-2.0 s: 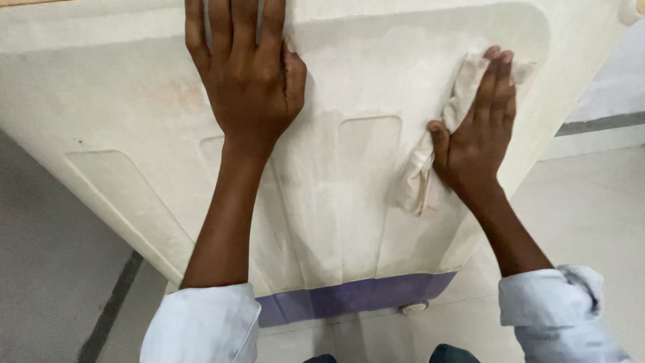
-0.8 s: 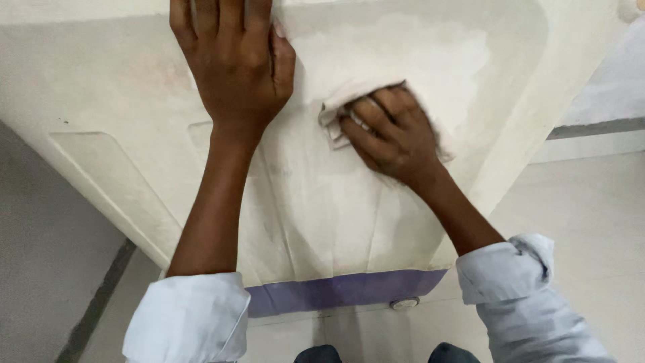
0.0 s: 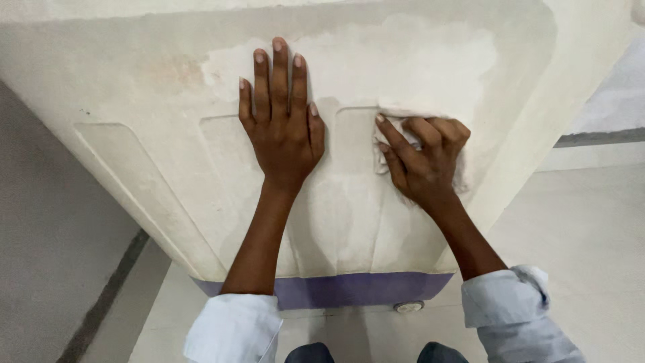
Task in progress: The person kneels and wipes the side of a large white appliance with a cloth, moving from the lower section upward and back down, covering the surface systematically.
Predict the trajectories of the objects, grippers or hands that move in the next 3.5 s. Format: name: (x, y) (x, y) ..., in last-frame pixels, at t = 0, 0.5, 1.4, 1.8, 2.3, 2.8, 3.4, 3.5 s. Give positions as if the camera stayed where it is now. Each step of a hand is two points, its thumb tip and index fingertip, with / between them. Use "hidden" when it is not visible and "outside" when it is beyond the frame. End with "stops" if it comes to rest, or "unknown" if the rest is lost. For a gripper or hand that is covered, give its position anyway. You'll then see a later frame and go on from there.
off-white cleaning cloth: (419, 146) (453, 127) (417, 133) (445, 136) (463, 106) (410, 153) (417, 202) (406, 199)
left hand: (305, 102)/(296, 55) (298, 99)/(288, 55) (303, 105)/(296, 64) (303, 104)/(294, 64) (303, 104)/(294, 65) (304, 104)/(294, 67) (307, 107)/(299, 76) (307, 107)/(299, 77)
right hand: (380, 142)/(379, 120) (433, 112)/(439, 84) (399, 128)/(386, 102) (431, 128)/(420, 103) (458, 97)/(441, 70) (378, 149)/(377, 137) (399, 190)/(397, 184) (382, 192)/(380, 187)

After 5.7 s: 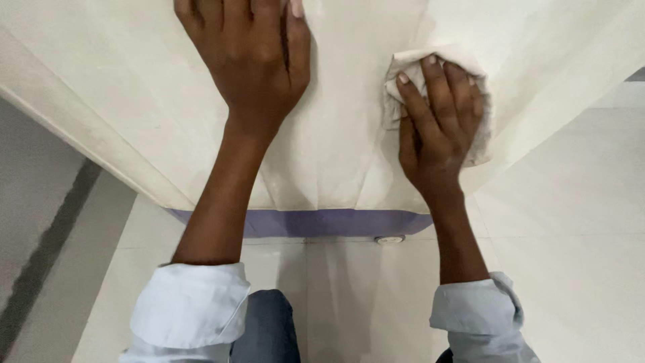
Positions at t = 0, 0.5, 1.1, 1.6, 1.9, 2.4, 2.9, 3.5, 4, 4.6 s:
off-white cleaning cloth: (438, 101) (433, 139) (418, 142) (418, 146) (489, 126) (487, 132) (475, 138) (445, 141) (468, 134) (451, 136)
left hand: (283, 8)/outside (334, 117)/(310, 74) (332, 115)/(305, 73) (332, 113)/(308, 72) (331, 116)/(309, 74) (330, 116)/(306, 73) stops
right hand: (412, 104)/(406, 80) (407, 141)/(412, 112) (400, 146)/(388, 123) (401, 149)/(390, 127) (467, 126)/(471, 97) (462, 134)/(463, 108) (455, 140)/(452, 117) (425, 142)/(432, 129) (450, 130)/(466, 117) (435, 137)/(447, 126)

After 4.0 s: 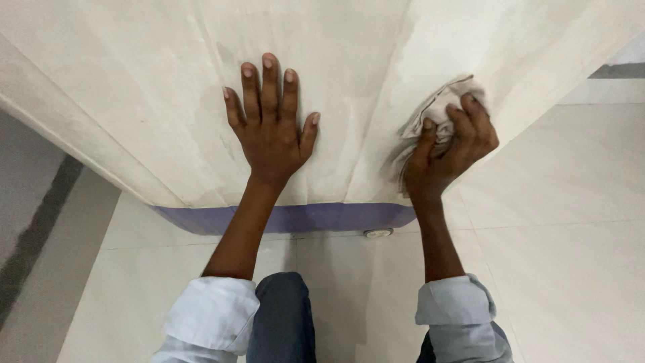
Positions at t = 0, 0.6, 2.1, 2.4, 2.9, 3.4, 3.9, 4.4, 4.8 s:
off-white cleaning cloth: (439, 126) (425, 128) (426, 130) (381, 158) (397, 158) (405, 163) (382, 182) (403, 145) (348, 191)
right hand: (424, 122)/(437, 111) (411, 129)/(421, 119) (413, 135)/(413, 120) (372, 157)/(371, 144) (392, 156)/(398, 142) (398, 157)/(408, 147) (364, 199)/(396, 164) (406, 158)/(413, 141) (354, 196)/(367, 178)

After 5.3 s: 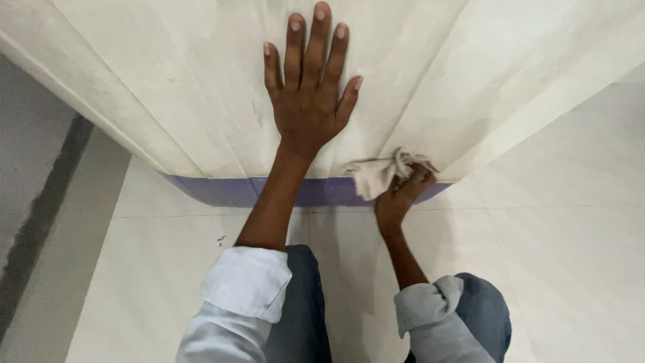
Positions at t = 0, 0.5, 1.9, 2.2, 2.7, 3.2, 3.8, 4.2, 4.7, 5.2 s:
off-white cleaning cloth: (390, 171) (390, 179) (364, 174) (355, 170) (335, 162) (299, 154) (336, 171) (251, 163) (300, 170) (317, 119)
left hand: (353, 73)/(340, 26) (358, 74)/(347, 29) (356, 71)/(342, 32) (348, 69)/(333, 28) (342, 202)/(362, 177) (309, 170)/(314, 145) (337, 165)/(315, 173) (259, 157)/(232, 165) (306, 169)/(288, 152) (345, 159)/(345, 124)
right hand: (400, 178)/(417, 155) (397, 181)/(414, 165) (378, 173)/(379, 174) (372, 175)/(359, 180) (356, 165)/(344, 164) (392, 154)/(392, 150) stops

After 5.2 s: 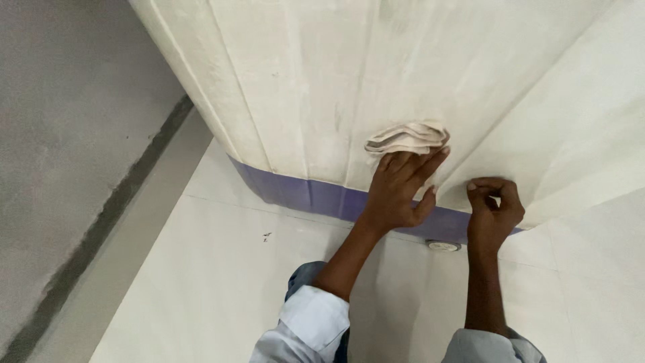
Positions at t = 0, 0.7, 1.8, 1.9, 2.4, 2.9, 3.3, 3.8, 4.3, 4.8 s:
off-white cleaning cloth: (407, 140) (368, 131) (411, 144) (407, 142) (404, 140) (407, 158) (387, 136) (382, 136) (440, 118) (414, 120)
left hand: (425, 186)/(437, 151) (396, 123)/(374, 104) (404, 124)/(388, 89) (401, 124)/(390, 89) (405, 127)/(392, 93) (383, 158)/(388, 126) (387, 149)/(391, 123) (412, 152)/(400, 123) (436, 135)/(463, 113) (421, 136)/(446, 114)
right hand: (472, 187)/(477, 185) (475, 188)/(481, 188) (470, 183)/(484, 181) (466, 185)/(481, 180) (399, 192)/(409, 176) (405, 180)/(428, 148) (388, 193)/(400, 149) (494, 146)/(504, 130) (483, 157)/(496, 137) (483, 157)/(493, 138)

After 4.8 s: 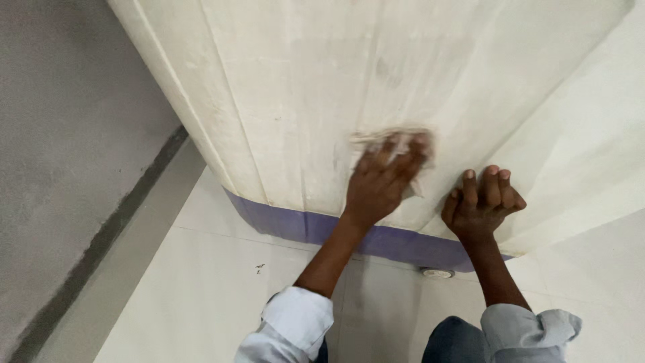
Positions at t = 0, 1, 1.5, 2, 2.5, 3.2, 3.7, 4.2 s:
off-white cleaning cloth: (395, 156) (363, 107) (355, 118) (393, 121) (455, 92) (393, 102) (472, 61) (443, 8)
left hand: (403, 170)/(423, 151) (378, 127)/(401, 100) (378, 132)/(390, 103) (403, 134)/(412, 102) (443, 109)/(490, 88) (406, 120)/(426, 88) (454, 90)/(504, 57) (463, 42)/outside
right hand: (461, 188)/(468, 171) (452, 188)/(461, 171) (452, 187)/(461, 170) (452, 186)/(461, 169) (454, 187)/(464, 171) (507, 74)/(527, 20) (538, 69)/(554, 26) (555, 71)/(566, 22)

